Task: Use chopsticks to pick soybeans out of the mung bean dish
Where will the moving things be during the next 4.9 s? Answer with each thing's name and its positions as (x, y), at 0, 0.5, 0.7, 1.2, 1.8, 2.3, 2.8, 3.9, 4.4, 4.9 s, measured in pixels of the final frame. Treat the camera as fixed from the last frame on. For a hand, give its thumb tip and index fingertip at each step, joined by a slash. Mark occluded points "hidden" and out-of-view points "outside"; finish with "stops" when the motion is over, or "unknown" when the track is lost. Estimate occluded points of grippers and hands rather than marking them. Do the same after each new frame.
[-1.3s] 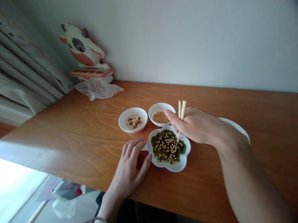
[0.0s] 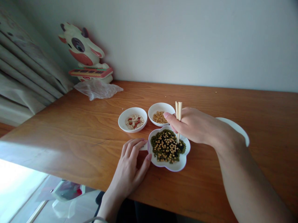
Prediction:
pair of wooden chopsticks: (178, 123) (178, 123) (178, 122) (177, 124) (177, 124) (177, 124) (177, 124) (175, 123) (174, 122) (187, 113)
right hand: (164, 113)/(182, 130) (165, 112)/(182, 132) (165, 112)/(182, 131) (164, 111)/(178, 133) (163, 111)/(176, 135) (163, 112)/(176, 135) (163, 112)/(175, 134) (162, 114)/(177, 131) (163, 112)/(170, 129) (172, 102)/(185, 125)

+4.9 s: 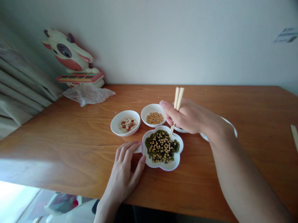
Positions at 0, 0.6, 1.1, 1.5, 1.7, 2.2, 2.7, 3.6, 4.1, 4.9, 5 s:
pair of wooden chopsticks: (176, 113) (200, 96) (183, 108) (164, 121) (164, 122) (162, 122) (163, 122) (161, 123) (205, 98) (173, 115) (163, 124)
right hand: (159, 103)/(174, 124) (188, 76)/(180, 107) (168, 91)/(174, 120) (148, 113)/(160, 132) (147, 113)/(161, 132) (145, 114)/(158, 133) (144, 113)/(158, 133) (144, 114)/(158, 134) (186, 79)/(184, 113) (151, 104)/(162, 132) (141, 116)/(157, 138)

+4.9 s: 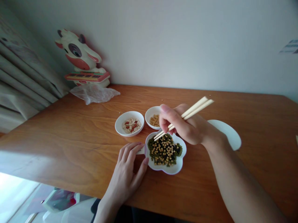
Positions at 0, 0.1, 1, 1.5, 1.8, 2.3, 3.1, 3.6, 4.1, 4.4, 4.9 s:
pair of wooden chopsticks: (181, 119) (169, 127) (163, 129) (162, 130) (162, 130) (197, 111) (207, 116) (198, 166) (188, 151) (190, 154) (192, 154)
right hand: (160, 107)/(168, 135) (149, 118)/(162, 141) (146, 119)/(160, 140) (145, 120)/(158, 141) (145, 119)/(158, 141) (180, 94)/(181, 127) (204, 95)/(186, 124) (187, 149)/(181, 167) (191, 138)/(177, 154) (194, 141)/(178, 156) (195, 141)/(178, 157)

